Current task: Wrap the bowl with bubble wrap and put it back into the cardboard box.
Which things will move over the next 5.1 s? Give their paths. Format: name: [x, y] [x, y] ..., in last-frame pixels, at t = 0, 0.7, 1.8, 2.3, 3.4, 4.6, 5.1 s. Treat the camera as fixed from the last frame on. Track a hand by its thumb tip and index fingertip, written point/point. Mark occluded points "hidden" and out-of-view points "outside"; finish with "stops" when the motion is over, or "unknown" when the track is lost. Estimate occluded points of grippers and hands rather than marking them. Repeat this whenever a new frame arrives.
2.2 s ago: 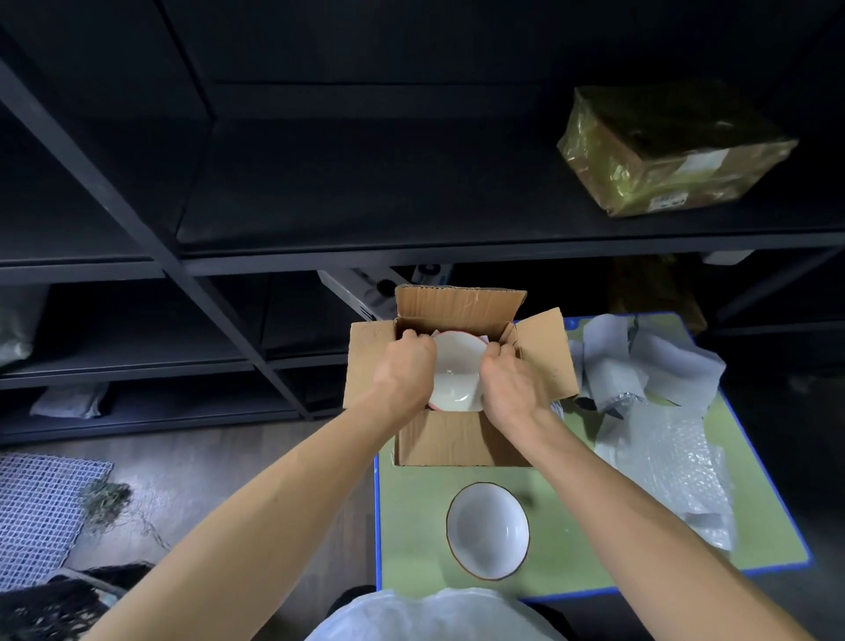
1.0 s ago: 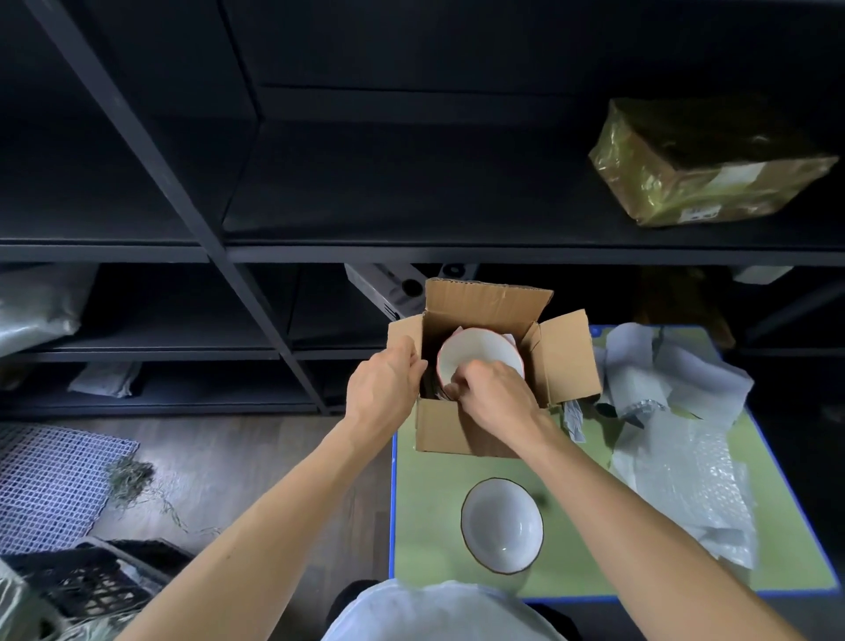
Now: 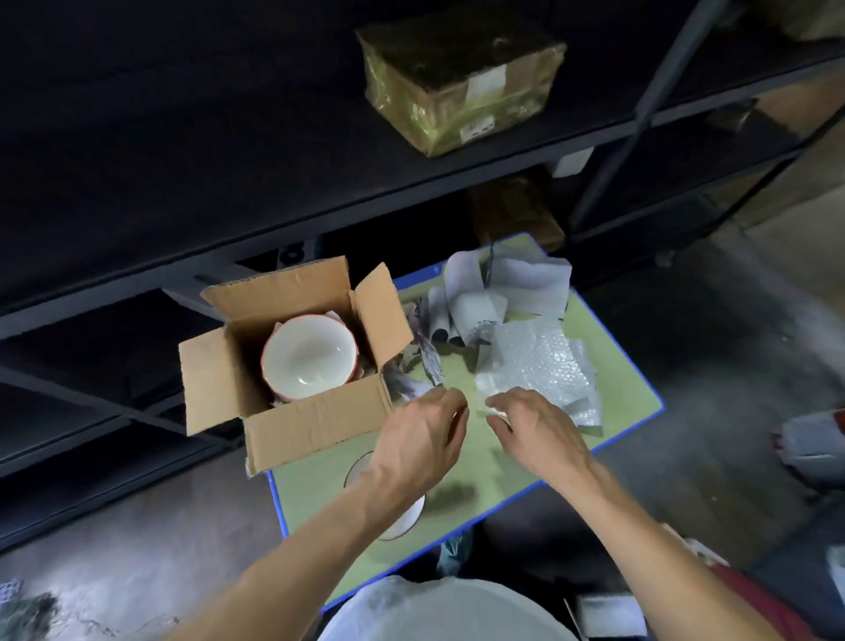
white bowl with brown rim: [391, 505] [391, 505] [391, 505] [397, 492] [490, 428] [505, 399] [380, 379]
bubble wrap sheet: [537, 363] [534, 365] [509, 381] [457, 416] [490, 451] [514, 446] [408, 434]
left hand: [463, 408]/[452, 419] [508, 369]/[484, 357] [466, 392]/[463, 391] [383, 459]/[379, 438] [450, 414]/[449, 410] [465, 401]/[466, 382] [323, 379]/[298, 344]
right hand: [491, 413]/[488, 396] [572, 378]/[585, 372] [541, 371]/[548, 378] [477, 399]/[490, 400] [517, 426]/[497, 424] [530, 361]/[497, 377] [409, 337]/[395, 359]

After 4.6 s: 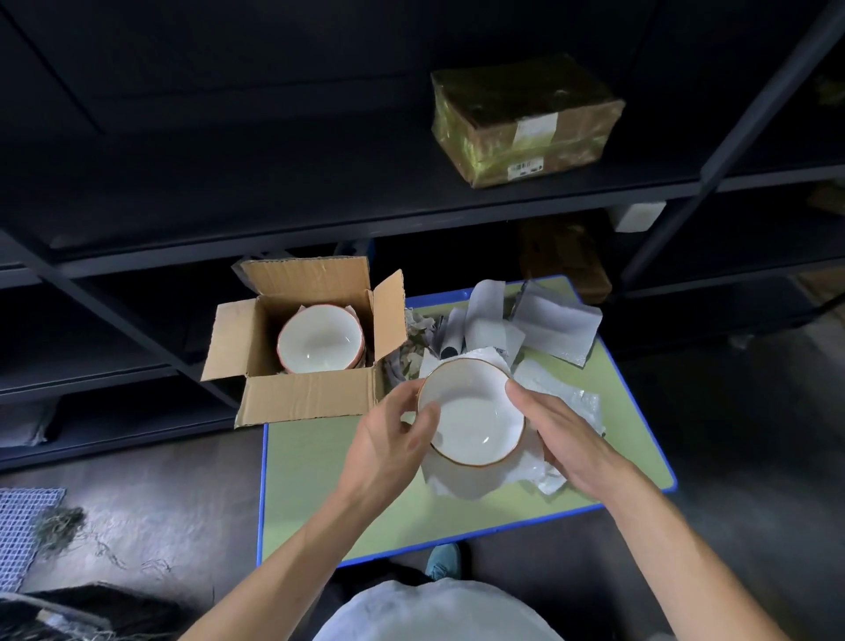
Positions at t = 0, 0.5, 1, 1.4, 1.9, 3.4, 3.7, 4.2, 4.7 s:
white bowl with brown rim: [471, 411] [364, 361] [311, 329] [319, 334] stops
bubble wrap sheet: [478, 465] [371, 422] [303, 372] [308, 369] [295, 372] hidden hidden hidden hidden
left hand: [433, 404]/[441, 388] [309, 349]/[299, 316] [266, 308]/[279, 316] [270, 310]/[277, 322] [277, 321]/[279, 323] [284, 334]/[269, 334] [283, 335]/[268, 336] [251, 346]/[250, 325] [255, 356]/[257, 330]
right hand: [506, 382]/[478, 394] [392, 331]/[380, 350] [339, 316]/[340, 331] [350, 326]/[351, 327] [352, 334]/[347, 316] [327, 352]/[351, 319] [330, 356]/[351, 315] [352, 352]/[348, 326] [349, 351]/[348, 344]

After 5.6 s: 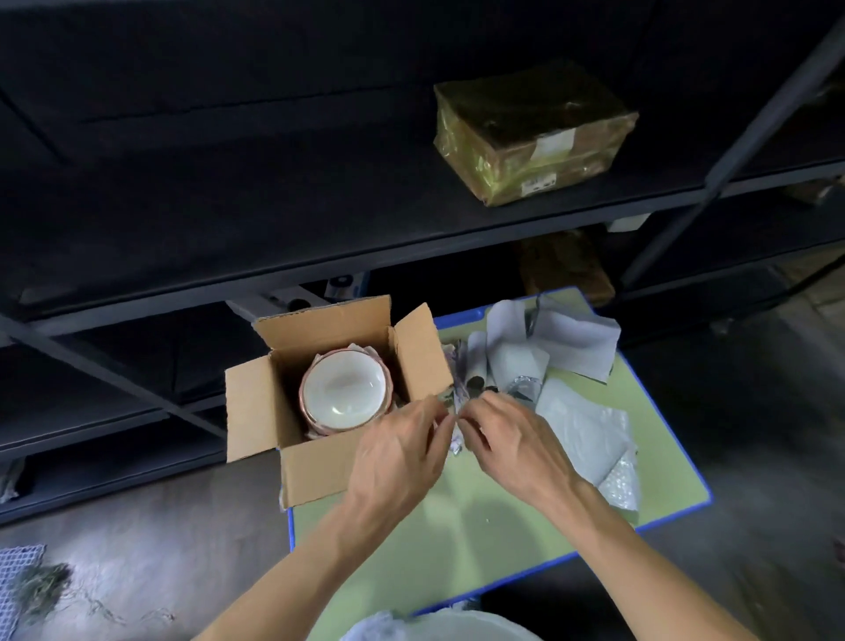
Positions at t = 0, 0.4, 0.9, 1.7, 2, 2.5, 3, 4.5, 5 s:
bubble wrap sheet: [581, 430] [581, 430] [566, 446] [558, 417] [536, 432] [451, 420] [397, 349] [385, 367] [380, 360]
left hand: [448, 417]/[436, 432] [533, 454]/[517, 438] [552, 467]/[532, 435] [526, 428]/[529, 407] [523, 426]/[511, 410] [403, 387]/[403, 422] [339, 388]/[348, 376] [337, 365]/[337, 338] [348, 341]/[357, 334]
right hand: [464, 419]/[470, 426] [579, 455]/[578, 433] [588, 447]/[590, 417] [594, 384]/[565, 382] [553, 415]/[558, 404] [474, 390]/[499, 393] [435, 335]/[411, 323] [405, 367]/[387, 356] [399, 370]/[390, 364]

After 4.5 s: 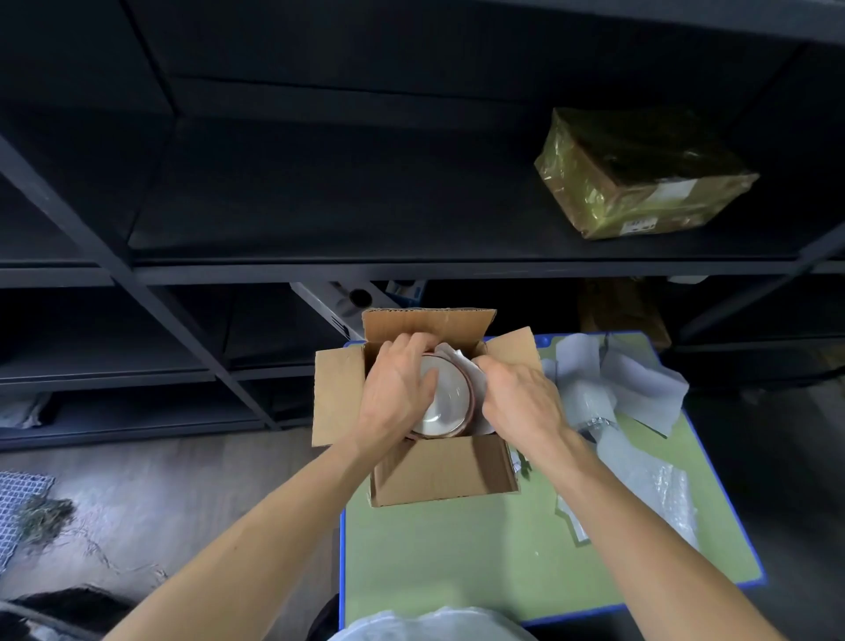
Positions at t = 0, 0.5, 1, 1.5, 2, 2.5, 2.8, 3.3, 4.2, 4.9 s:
bubble wrap sheet: [473, 381] [467, 373] [465, 369] [457, 358] stops
bubble wrap sheet: [607, 476] [607, 476] [607, 476] [607, 476] [607, 476] [607, 476] [607, 476] [607, 476] [669, 494] [640, 476]
left hand: [430, 370]/[434, 344] [446, 348]/[453, 343] [446, 346]/[448, 349] [440, 347]/[435, 347] [437, 374]/[434, 383] [497, 403]/[483, 424] [612, 462]/[594, 475] [618, 510]/[604, 482] [631, 491]/[651, 463] [640, 431]/[608, 452]
right hand: [501, 387]/[482, 372] [489, 387]/[486, 380] [487, 370]/[478, 369] [466, 361]/[478, 369] [480, 364]/[480, 368] [546, 394]/[540, 396] [621, 444]/[621, 455] [655, 515]/[664, 501] [688, 474]/[691, 443] [664, 446]/[650, 436]

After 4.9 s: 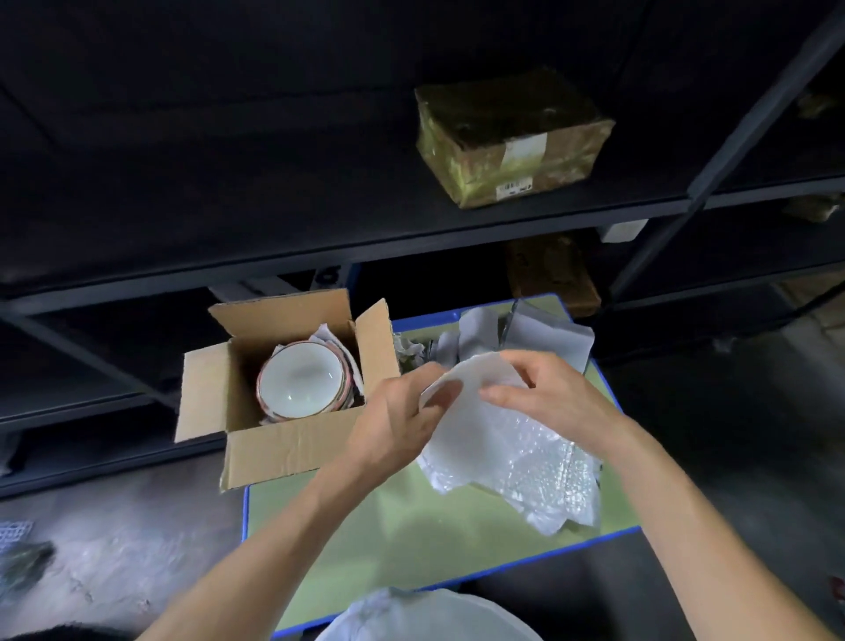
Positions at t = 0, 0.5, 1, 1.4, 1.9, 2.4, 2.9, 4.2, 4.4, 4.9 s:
bubble wrap sheet: [473, 423] [396, 336] [339, 343] [328, 352] [340, 358] [342, 364] [348, 362] [343, 365] stops
left hand: [456, 378]/[434, 403] [341, 358]/[354, 353] [324, 365]/[336, 353] [334, 369]/[339, 348] [326, 372]/[332, 364] [317, 398]/[315, 402] [329, 398]/[315, 408] [324, 390]/[303, 402] [331, 390]/[315, 402] [330, 392]/[308, 400]
right hand: [479, 388]/[471, 382] [440, 313]/[462, 327] [381, 319]/[371, 329] [350, 332]/[338, 334] [349, 357]/[350, 357] [345, 343]/[361, 351] [387, 360]/[352, 372] [350, 344]/[346, 322] [362, 352]/[353, 335] [352, 351]/[347, 344]

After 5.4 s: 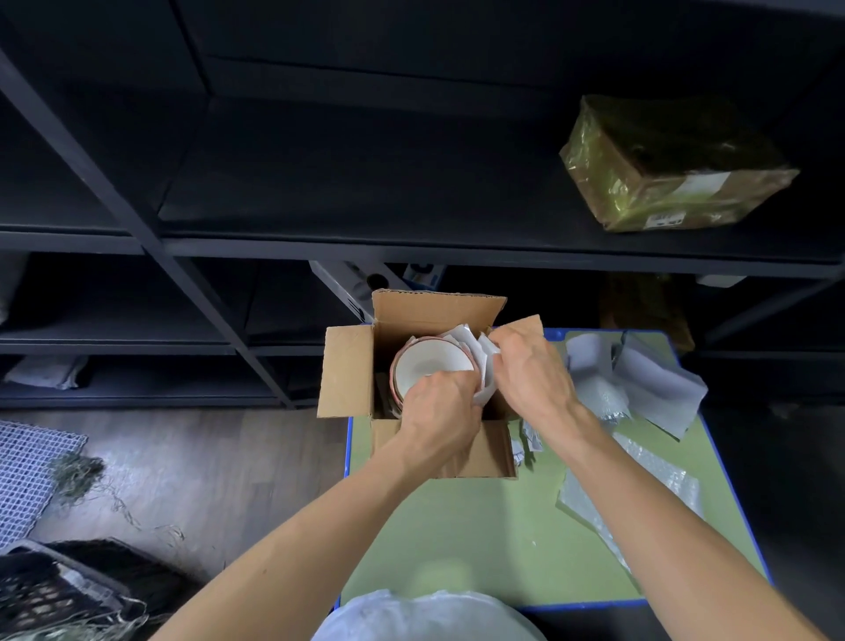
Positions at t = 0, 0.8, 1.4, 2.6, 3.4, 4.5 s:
bubble wrap sheet: [486, 373] [477, 385] [485, 383] [480, 393] [481, 381] [499, 395]
left hand: [475, 398]/[461, 402] [455, 395]/[454, 385] [465, 401]/[448, 411] [470, 401]/[458, 410] [462, 398]/[450, 410] [635, 479]/[625, 480]
right hand: [510, 351]/[500, 348] [502, 366]/[490, 353] [507, 379]/[491, 357] [486, 386]/[489, 385] [505, 367]/[497, 358] [670, 464]/[666, 479]

